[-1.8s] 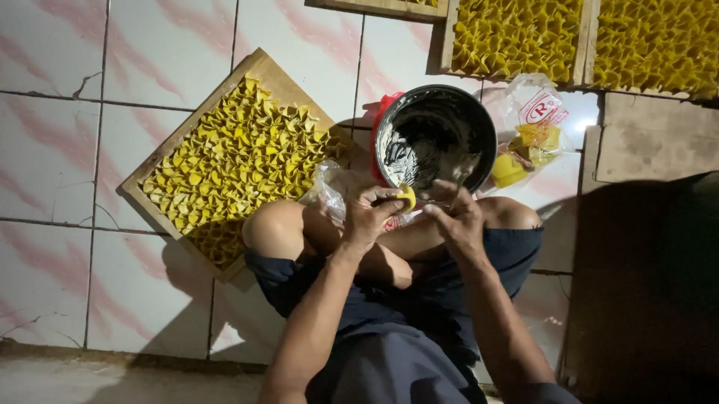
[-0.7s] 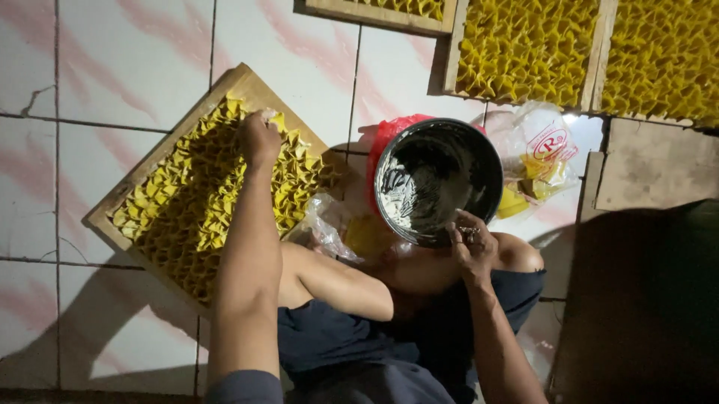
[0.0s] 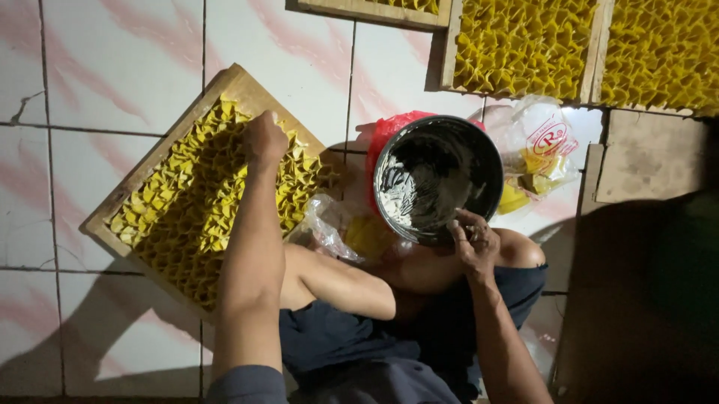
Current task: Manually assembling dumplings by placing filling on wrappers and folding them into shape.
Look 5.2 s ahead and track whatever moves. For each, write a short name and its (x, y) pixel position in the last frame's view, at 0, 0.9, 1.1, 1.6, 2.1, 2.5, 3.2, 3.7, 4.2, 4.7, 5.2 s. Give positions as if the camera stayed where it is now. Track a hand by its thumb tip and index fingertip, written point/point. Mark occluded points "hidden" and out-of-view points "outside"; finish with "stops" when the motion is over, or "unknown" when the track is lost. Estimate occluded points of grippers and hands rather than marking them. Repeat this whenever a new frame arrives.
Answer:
metal fork: (454, 218) (479, 226) (459, 240) (441, 224) (443, 223) (439, 226) (440, 230) (432, 238) hidden hidden hidden
yellow dumpling wrapper: hidden hidden hidden hidden hidden hidden (371, 243) (371, 248) (395, 242) (395, 235) (399, 234)
left hand: (277, 130)/(277, 126) (352, 230)/(344, 222) (363, 234)/(358, 235) (379, 237)/(377, 227) (384, 236)/(386, 242) (377, 228)/(376, 230) (361, 240)/(364, 239) (372, 232)/(373, 234) (400, 229)/(394, 244) (394, 224)/(391, 242) (399, 224)/(400, 240)
right hand: (454, 223)/(460, 211) (458, 234)/(465, 246) (435, 252)/(457, 251) (438, 232)/(449, 238) (442, 230)/(449, 236) (436, 235)/(443, 234) (440, 236)/(443, 240) (430, 247)/(439, 247) (485, 208)/(484, 207) (483, 195)/(485, 202) (479, 205)/(482, 207)

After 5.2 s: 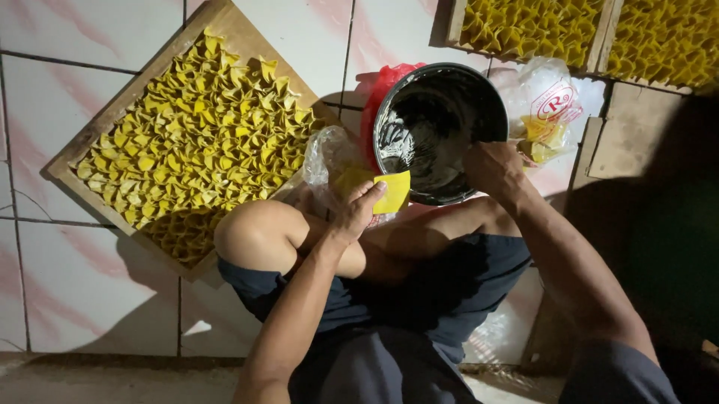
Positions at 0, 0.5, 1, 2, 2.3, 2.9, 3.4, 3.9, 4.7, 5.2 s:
metal fork: hidden (447, 186) (442, 198) hidden hidden (452, 167) (432, 204) (487, 197) (513, 214) (510, 233)
yellow dumpling wrapper: (391, 192) (384, 193) (423, 191) (392, 186) (393, 187) (383, 181) (407, 188) (409, 200) (450, 232) (454, 247)
left hand: (392, 181)/(391, 199) (381, 176)/(383, 190) (398, 170)/(411, 167) (379, 166)/(379, 166) (380, 162)/(378, 168) (363, 165)/(371, 165) (383, 172)/(393, 169) (387, 183)/(398, 186) (442, 253)/(440, 231) (451, 255)/(449, 246)
right hand: (473, 170)/(475, 173) (476, 187)/(466, 179) (453, 231)/(457, 209) (483, 153)/(481, 157) (476, 145)/(477, 149) (487, 173)/(479, 168) (446, 231)/(448, 214) (456, 230)/(463, 216) (463, 231)/(470, 218) (459, 249)/(465, 238)

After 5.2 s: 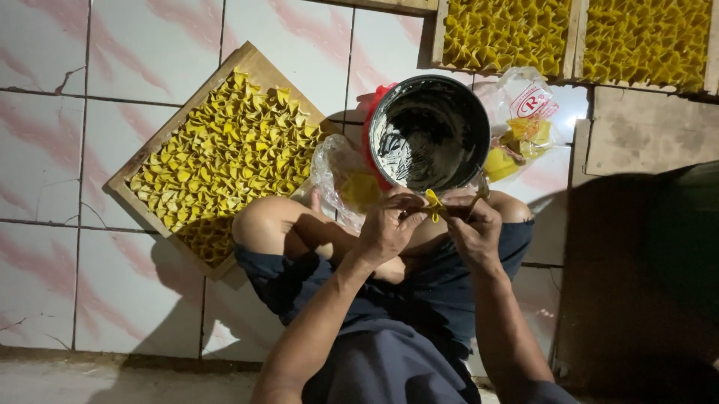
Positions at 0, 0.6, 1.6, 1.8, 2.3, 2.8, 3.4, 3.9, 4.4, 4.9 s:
metal fork: (481, 189) (479, 189) (468, 164) (467, 165) (447, 169) (441, 173) (460, 153) (462, 161) stops
yellow dumpling wrapper: (433, 205) (422, 212) (421, 205) (421, 208) (403, 195) (404, 195) (268, 99) (259, 82) (263, 85) (267, 88)
left hand: (430, 210)/(428, 205) (417, 214)/(417, 210) (414, 206)/(413, 204) (417, 212)/(419, 193) (396, 198)/(396, 188) (404, 201)/(398, 193) (267, 106)/(267, 103) (264, 91)/(265, 84) (268, 94)/(268, 92) (275, 84)/(267, 65)
right hand: (439, 209)/(442, 197) (425, 216)/(441, 194) (429, 205)/(448, 177) (428, 206)/(447, 175) (422, 207)/(431, 193) (413, 212)/(426, 198) (446, 180)/(452, 173) (440, 180)/(449, 174) (434, 168)/(450, 177) (444, 177)/(450, 174)

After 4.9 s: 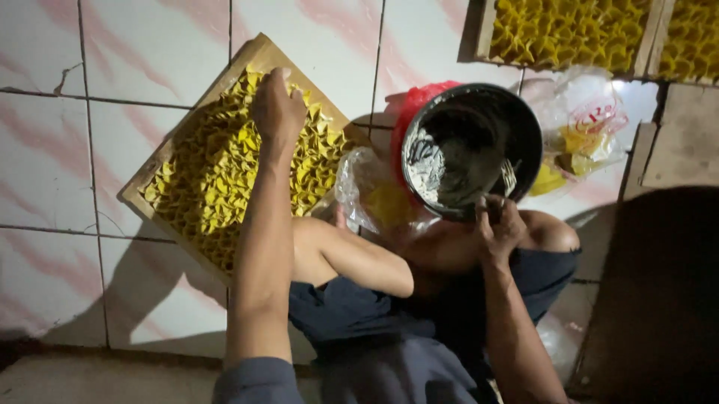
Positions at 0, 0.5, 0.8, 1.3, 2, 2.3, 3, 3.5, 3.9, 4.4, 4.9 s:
metal fork: (507, 183) (513, 174) (512, 178) (514, 176) (462, 192) (467, 188) hidden hidden (474, 196) (467, 216) (462, 218)
flour-dusted yellow dumpling wrapper: hidden hidden hidden hidden (387, 205) (406, 214) (411, 208) (413, 210) (404, 206) (428, 207) (434, 205)
left hand: (295, 93)/(285, 69) (392, 220)/(396, 220) (396, 215)/(395, 221) (397, 216)/(394, 219) (378, 193)/(378, 199) (404, 200)/(401, 208) (411, 187)/(414, 198) (414, 192)/(417, 204) (396, 189)/(398, 192) (411, 195)/(418, 192) (404, 190)/(414, 185)
right hand: (484, 201)/(491, 197) (487, 201)/(491, 199) (485, 206)/(489, 205) (487, 205)/(488, 203) (469, 210)/(471, 206) (467, 206)/(479, 192) (507, 180)/(509, 182) (489, 187)/(508, 188) (506, 205)/(498, 189) (495, 238)/(490, 226) (482, 245)/(483, 234)

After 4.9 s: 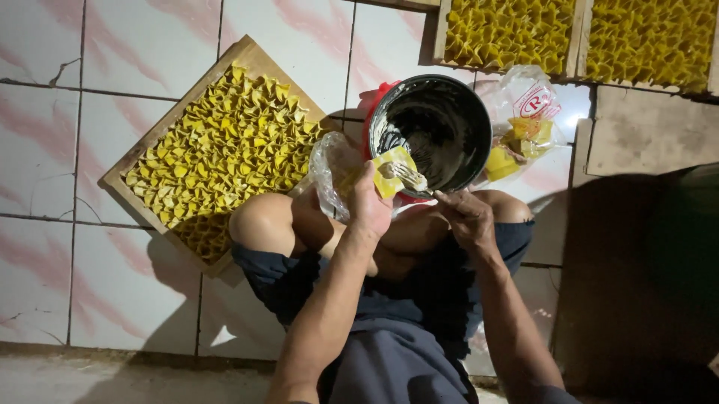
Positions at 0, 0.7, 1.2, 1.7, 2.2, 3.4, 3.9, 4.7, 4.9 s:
metal fork: (418, 182) (442, 145) (430, 134) (415, 122) (398, 122) (421, 128) (419, 146) (429, 176) (437, 159)
flour-dusted yellow dumpling wrapper: (393, 172) (363, 176) (370, 173) (369, 169) (369, 168) (369, 170) (367, 171) (371, 162) (360, 170)
left hand: (366, 156)/(376, 156) (348, 161)/(357, 163) (361, 154)/(367, 161) (359, 148)/(367, 156) (359, 149)/(372, 153) (359, 148)/(369, 155) (354, 154)/(366, 159) (345, 147)/(353, 147) (340, 155)/(348, 157)
right hand: (438, 207)/(437, 194) (463, 168)/(457, 162) (443, 151)/(448, 140) (431, 119)/(428, 122) (422, 109)/(423, 115) (428, 135)/(435, 135) (444, 159)/(441, 157) (460, 213)/(448, 187) (460, 182)/(454, 183)

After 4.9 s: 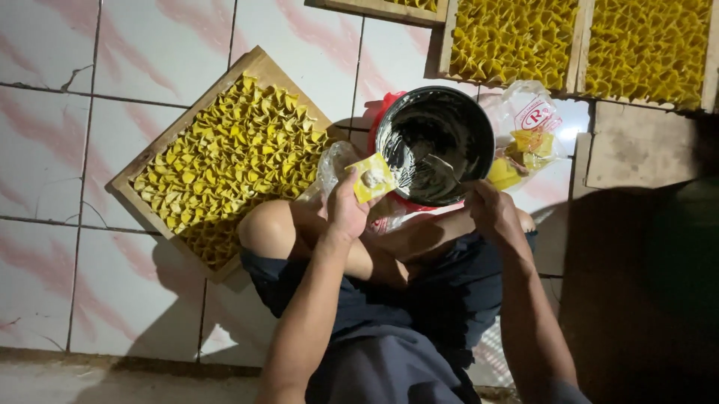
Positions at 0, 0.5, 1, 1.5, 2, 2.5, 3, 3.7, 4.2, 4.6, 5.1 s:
metal fork: (447, 169) (435, 149) (443, 139) (442, 143) (434, 153) (424, 164) (412, 177) (455, 170) (475, 172) (468, 188) (474, 183)
flour-dusted yellow dumpling wrapper: (372, 178) (371, 185) (376, 182) (376, 182) (376, 182) (375, 182) (391, 175) (413, 196) (429, 199) (435, 207) (429, 209)
left hand: (352, 163)/(360, 166) (358, 168)/(366, 171) (365, 165)/(375, 173) (366, 164)/(372, 176) (365, 164)/(372, 175) (365, 164)/(373, 174) (371, 161)/(382, 163) (400, 181)/(403, 185) (431, 217)/(422, 201) (433, 210)/(431, 209) (425, 212)/(425, 204)
right hand: (469, 193)/(463, 193) (450, 172)/(449, 164) (451, 161)/(452, 156) (455, 139)/(457, 139) (448, 165)/(448, 171) (448, 178)/(446, 171) (458, 206)/(447, 201) (431, 205)/(437, 188) (445, 200)/(450, 186) (438, 209)/(443, 199) (434, 211)/(445, 191)

